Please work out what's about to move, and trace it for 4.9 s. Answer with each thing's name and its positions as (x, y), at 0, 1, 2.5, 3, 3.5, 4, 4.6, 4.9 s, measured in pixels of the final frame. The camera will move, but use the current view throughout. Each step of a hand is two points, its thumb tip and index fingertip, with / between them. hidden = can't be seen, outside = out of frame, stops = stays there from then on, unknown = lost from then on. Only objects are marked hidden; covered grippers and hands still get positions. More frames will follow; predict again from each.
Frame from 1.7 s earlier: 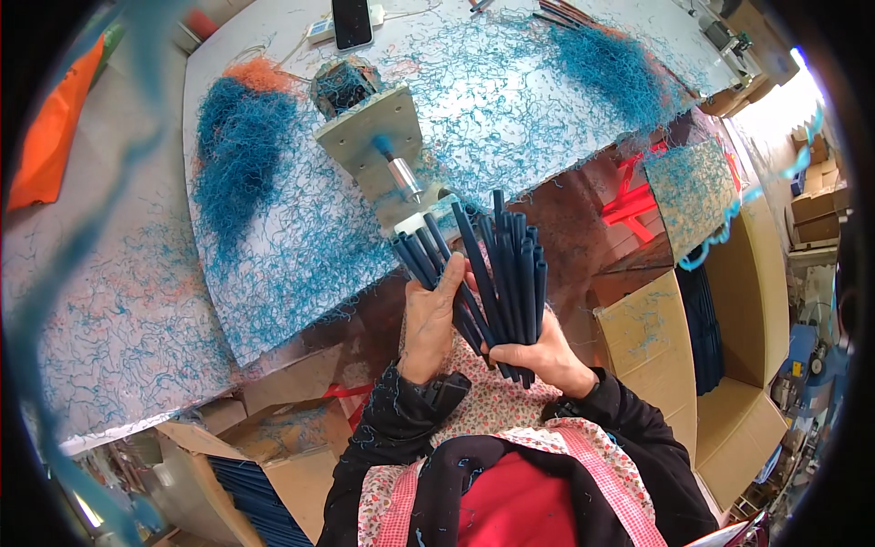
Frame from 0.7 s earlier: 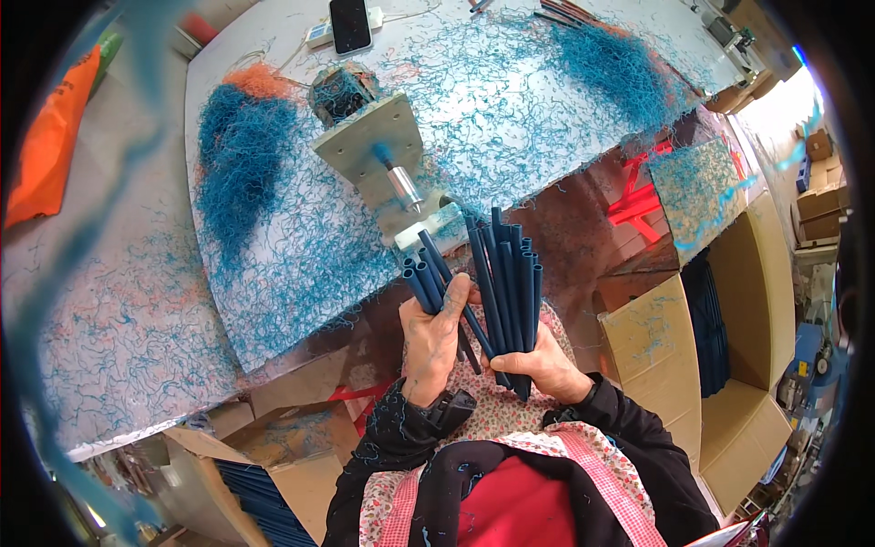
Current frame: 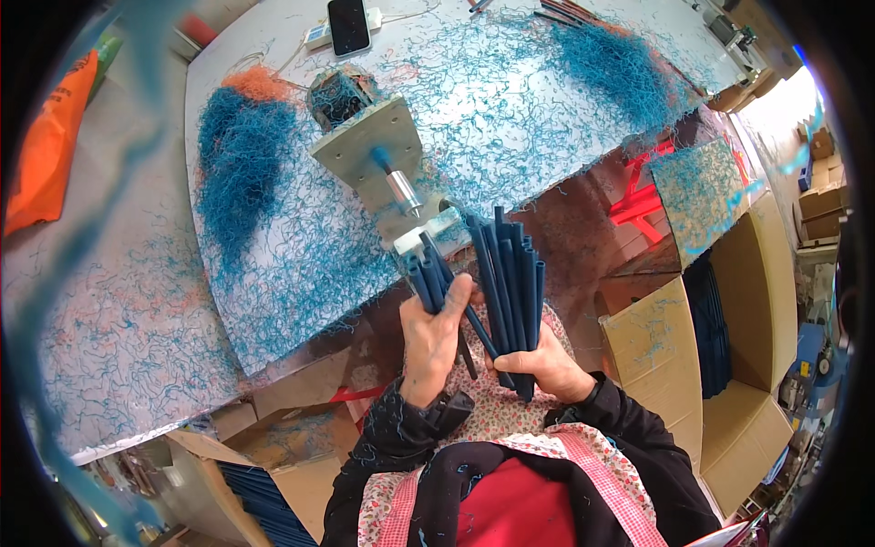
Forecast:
bundle of dark blue tubes: (440, 294) (441, 295) (430, 287) (439, 301) (439, 304) (439, 298) (463, 303) (430, 282)
left hand: (466, 277)/(471, 288) (461, 280)/(472, 289) (452, 264)/(467, 269) (467, 275)/(476, 284) (451, 262)/(473, 262) (463, 271)/(477, 278) (487, 283)/(494, 286) (447, 255)/(470, 273)
right hand: (496, 362)/(483, 321) (491, 372)/(487, 332) (489, 356)/(479, 311) (503, 362)/(495, 314) (494, 362)/(489, 307) (500, 360)/(487, 300) (501, 374)/(490, 341) (489, 377)/(483, 336)

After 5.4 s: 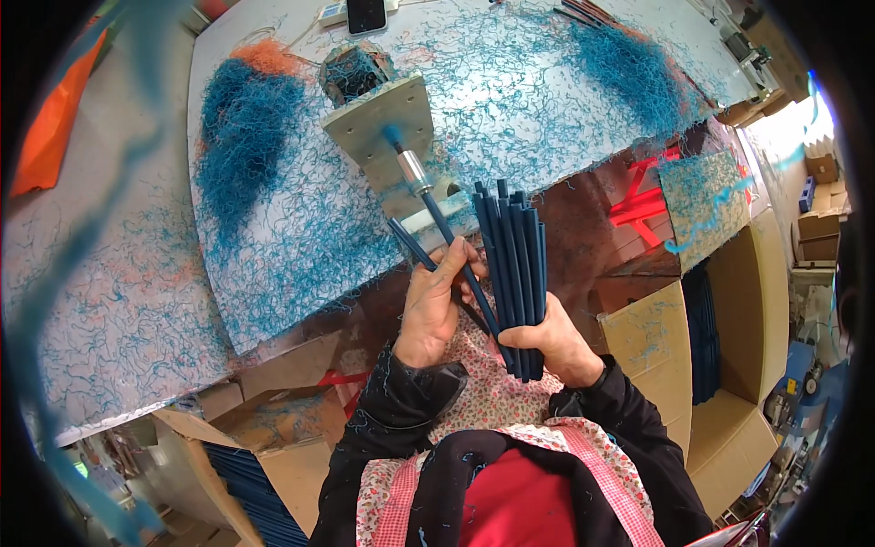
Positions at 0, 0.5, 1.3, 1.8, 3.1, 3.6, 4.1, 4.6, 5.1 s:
bundle of dark blue tubes: (515, 276) (494, 291) (539, 292) (545, 289) (532, 325) (556, 330) (492, 376) (491, 357) (480, 313)
bundle of dark blue tubes: (437, 268) (444, 268) (471, 277) (475, 277) hidden hidden hidden hidden (432, 306)
left hand: (458, 243)/(473, 257) (456, 249)/(481, 256) (461, 226)/(475, 264) (465, 254)/(484, 267) (476, 326)/(478, 319) (290, 319)/(296, 294) (515, 417)/(518, 373) (500, 395)/(504, 365) (450, 276)/(440, 264)
right hand: (503, 342)/(486, 279) (494, 354)/(501, 302) (509, 351)/(502, 310) (514, 353)/(507, 320) (520, 396)/(513, 365) (558, 382)/(558, 342) (508, 351)/(499, 346) (500, 310)/(468, 261) (467, 321)/(462, 283)

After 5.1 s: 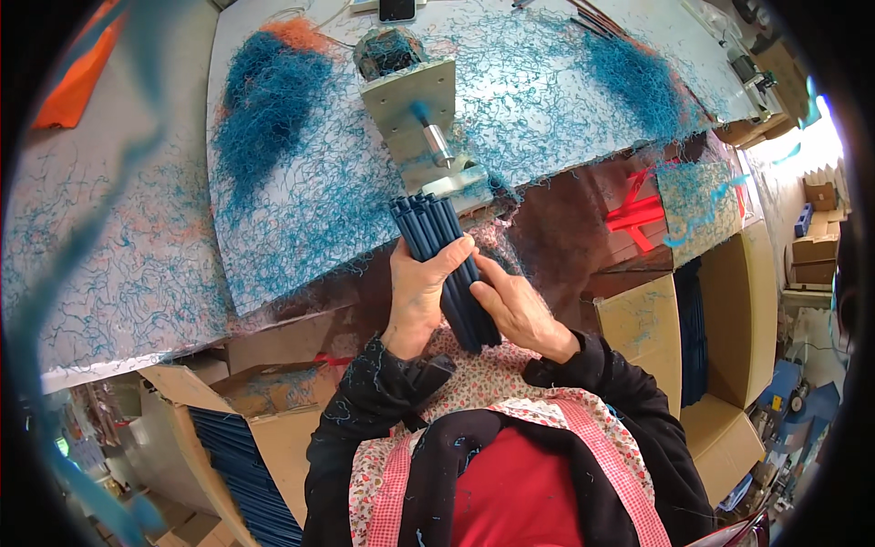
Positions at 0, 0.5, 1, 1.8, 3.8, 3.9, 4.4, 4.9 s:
bundle of dark blue tubes: (490, 279) (482, 246) (479, 243) (481, 243) (499, 242) (496, 265) (504, 233) (503, 236)
bundle of dark blue tubes: (444, 271) (444, 303) (445, 299) (443, 264) (445, 275) (447, 263) (465, 301) (445, 289)
left hand: (466, 241)/(455, 232) (454, 275)/(448, 255) (469, 288)/(458, 264) (465, 245)/(450, 229) (467, 252)/(455, 243) (468, 236)/(463, 224) (483, 277)/(472, 257) (466, 269)/(457, 252)
right hand: (476, 288)/(472, 253) (488, 245)/(469, 254) (484, 242)/(466, 252) (483, 271)/(482, 268) (492, 282)/(491, 275) (485, 300)/(489, 282) (490, 272)/(487, 251) (490, 270)/(486, 264)

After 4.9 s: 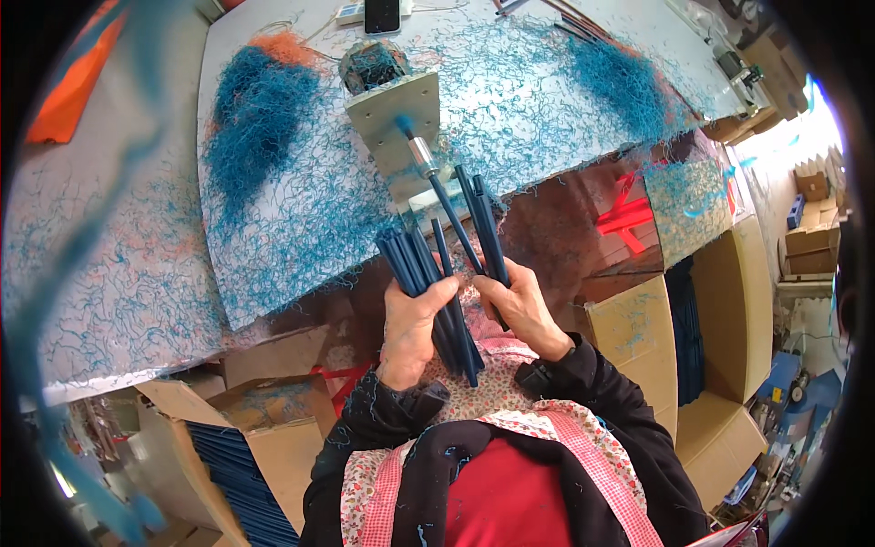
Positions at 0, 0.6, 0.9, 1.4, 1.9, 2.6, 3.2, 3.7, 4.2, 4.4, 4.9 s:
bundle of dark blue tubes: (488, 243) (491, 244) (493, 251) (497, 262) (499, 254) (498, 248) (493, 241) (506, 250) (503, 249) (509, 251) (503, 248)
bundle of dark blue tubes: (432, 298) (451, 306) (442, 305) (436, 266) (441, 292) (442, 275) (437, 289) (446, 287) (438, 303) (434, 285) (451, 304)
left hand: (452, 278)/(443, 262) (474, 285)/(470, 272) (463, 292)/(460, 277) (463, 249)/(459, 239) (464, 274)/(460, 266) (458, 247)/(458, 246) (458, 273)/(452, 262) (466, 262)/(461, 256) (462, 286)/(460, 279) (457, 264)/(452, 256) (465, 289)/(465, 276)
right hand: (476, 278)/(473, 272) (479, 283)/(476, 278) (478, 290)/(477, 290) (479, 306)/(478, 290) (487, 299)/(479, 286) (481, 294)/(479, 276) (479, 286)/(479, 282) (482, 296)/(480, 276) (483, 296)/(480, 289) (487, 298)/(484, 292) (486, 300)/(483, 284)

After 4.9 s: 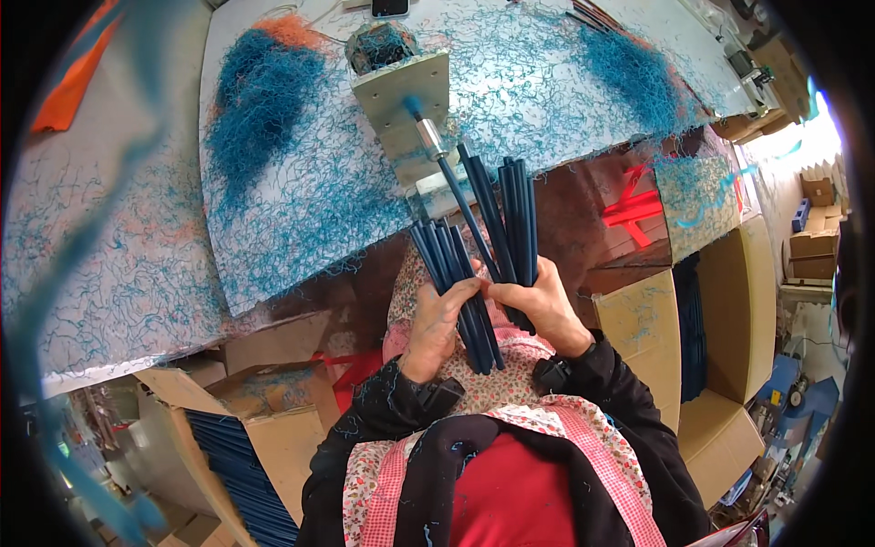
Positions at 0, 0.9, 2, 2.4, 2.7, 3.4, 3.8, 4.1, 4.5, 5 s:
bundle of dark blue tubes: (513, 235) (519, 251) (514, 240) (510, 235) (507, 248) (518, 248) (508, 231) (515, 244) (532, 244) (511, 232)
bundle of dark blue tubes: (458, 291) (453, 254) (447, 252) (448, 237) (449, 250) (447, 253) (444, 236) (447, 251) (446, 250) (448, 230)
left hand: (473, 277)/(473, 263) (477, 240)/(476, 233) (474, 235)/(471, 230) (478, 223)/(477, 223) (477, 232)/(474, 230) (477, 232)/(476, 226) (473, 218)/(472, 210) (478, 232)/(475, 221) (468, 221)/(470, 220) (476, 210)/(489, 210)
right hand: (494, 288)/(492, 272) (507, 310)/(500, 295) (496, 306)/(491, 279) (498, 299)/(488, 269) (497, 311)/(491, 289) (502, 316)/(490, 259) (498, 296)/(485, 249) (501, 308)/(490, 252) (501, 304)/(502, 264) (495, 297)/(491, 252)

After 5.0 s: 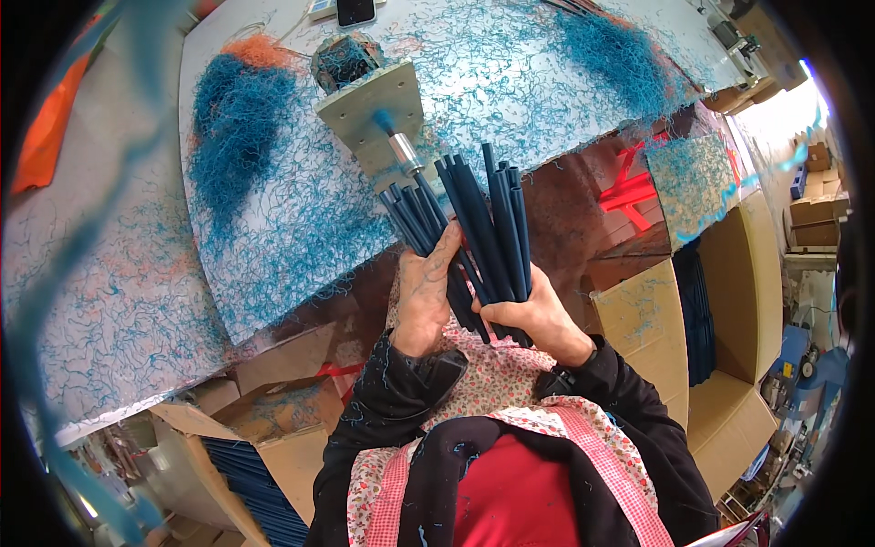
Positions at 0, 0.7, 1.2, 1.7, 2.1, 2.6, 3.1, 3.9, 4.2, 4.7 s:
bundle of dark blue tubes: (496, 242) (495, 245) (487, 261) (507, 258) (493, 240) (495, 266) (501, 263) (505, 252) (504, 251) (521, 257)
bundle of dark blue tubes: (429, 248) (429, 252) (444, 267) (434, 270) (426, 246) (437, 271) (440, 267) (439, 268) (439, 264) (460, 261)
left hand: (456, 225)/(471, 221) (454, 225)/(465, 218) (456, 245)/(474, 229) (462, 246)/(469, 241) (450, 221)/(462, 219) (445, 232)/(462, 246) (460, 241)/(473, 244) (458, 234)/(471, 248) (454, 228)/(470, 241) (479, 249)/(486, 258)
right hand: (484, 312)/(478, 264) (487, 317)/(479, 266) (489, 333)/(487, 267) (500, 329)/(492, 276) (487, 308)/(479, 258) (485, 341)/(471, 282) (490, 337)/(479, 273) (499, 325)/(482, 262) (500, 319)/(484, 270) (502, 333)/(495, 294)

